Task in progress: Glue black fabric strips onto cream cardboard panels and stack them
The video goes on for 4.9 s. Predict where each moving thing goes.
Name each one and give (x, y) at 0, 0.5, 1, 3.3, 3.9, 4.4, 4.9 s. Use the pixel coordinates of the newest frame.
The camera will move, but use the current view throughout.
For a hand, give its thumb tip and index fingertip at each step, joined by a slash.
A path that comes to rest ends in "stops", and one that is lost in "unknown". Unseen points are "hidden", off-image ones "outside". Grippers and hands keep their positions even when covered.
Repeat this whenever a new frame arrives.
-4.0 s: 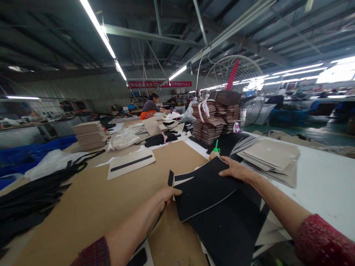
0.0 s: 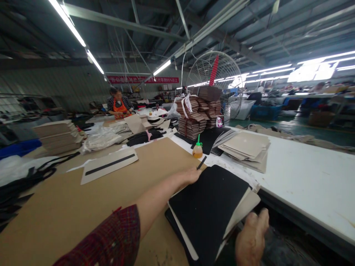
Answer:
black-backed cardboard panel: (210, 207) (211, 208) (162, 227) stops
black fabric strip: (201, 164) (206, 166) (37, 185) (65, 195) (61, 204) (60, 205) (58, 207)
left hand: (206, 175)/(201, 175) (211, 171)/(207, 171) (37, 198)/(38, 199) (68, 201)/(62, 205) (92, 182)/(94, 184) (92, 183)/(93, 185) (90, 186)/(90, 186)
right hand: (250, 215)/(264, 208) (241, 203)/(257, 201) outside/(163, 241) (129, 167)/(128, 169) (132, 157)/(135, 154) (133, 154)/(136, 152) (129, 155)/(132, 154)

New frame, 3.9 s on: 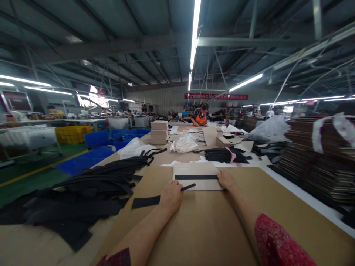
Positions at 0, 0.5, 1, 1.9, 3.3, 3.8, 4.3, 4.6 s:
cream cardboard panel with black strip: (197, 177) (199, 178) (200, 182) outside hidden hidden hidden hidden
right hand: (216, 175)/(218, 172) (216, 171)/(218, 169) (215, 172)/(217, 171) outside unknown

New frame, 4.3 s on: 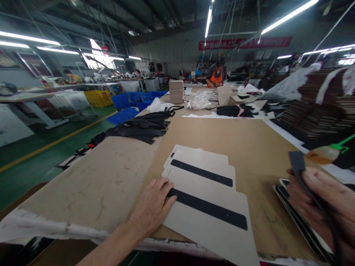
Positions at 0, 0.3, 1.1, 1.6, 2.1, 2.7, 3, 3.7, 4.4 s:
cream cardboard panel with black strip: (206, 212) (212, 220) (204, 222) (205, 224) (213, 226) (208, 226) (208, 226) (207, 228) (202, 223)
black fabric strip: (316, 199) (256, 211) (198, 199) (198, 198) (210, 195) (210, 193) (209, 192) (208, 193) (203, 192)
left hand: (173, 195)/(175, 187) (176, 209)/(178, 199) (173, 201)/(174, 202) (173, 201)/(178, 195) (172, 197)/(179, 189) (173, 200)/(180, 189) (171, 200)/(179, 189) (172, 202)/(178, 193) (199, 230)/(192, 188)
right hand: (288, 176)/(288, 182) (240, 190)/(238, 195) (181, 187)/(181, 188) (182, 186)/(182, 185) (244, 204)/(239, 199) (247, 200)/(248, 198) (247, 197)/(248, 196) (246, 197)/(247, 196) (238, 208)/(215, 191)

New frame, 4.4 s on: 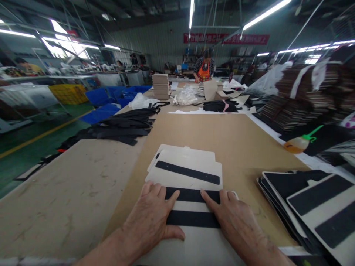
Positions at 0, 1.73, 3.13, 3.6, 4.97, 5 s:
cream cardboard panel with black strip: (191, 223) (312, 214) (291, 199) (291, 199) hidden hidden
left hand: (186, 239)/(178, 192) (217, 183)/(225, 174) (277, 168)/(260, 156) (250, 150)/(243, 143) stops
right hand: (225, 208)/(203, 192) outside outside (281, 115)/(282, 115) unknown

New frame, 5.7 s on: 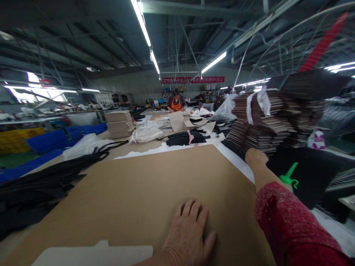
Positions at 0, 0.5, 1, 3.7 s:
black fabric strip: (216, 145) (193, 139) hidden hidden
left hand: (216, 234)/(210, 209) (219, 240)/(213, 219) unknown

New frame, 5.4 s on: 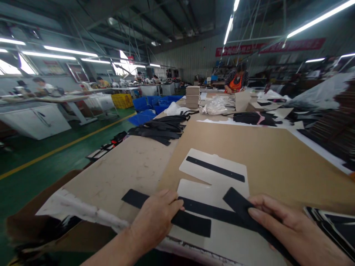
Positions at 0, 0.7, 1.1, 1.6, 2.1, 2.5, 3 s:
black fabric strip: hidden (199, 189) (200, 191) (216, 194) (218, 194) (216, 191) (216, 191)
black fabric strip: (169, 214) (174, 207) (175, 207) (169, 205) (162, 203) stops
left hand: (170, 211)/(180, 209) (177, 213)/(185, 198) (178, 213)/(186, 197) (174, 211)/(185, 196) (172, 209)/(185, 194) stops

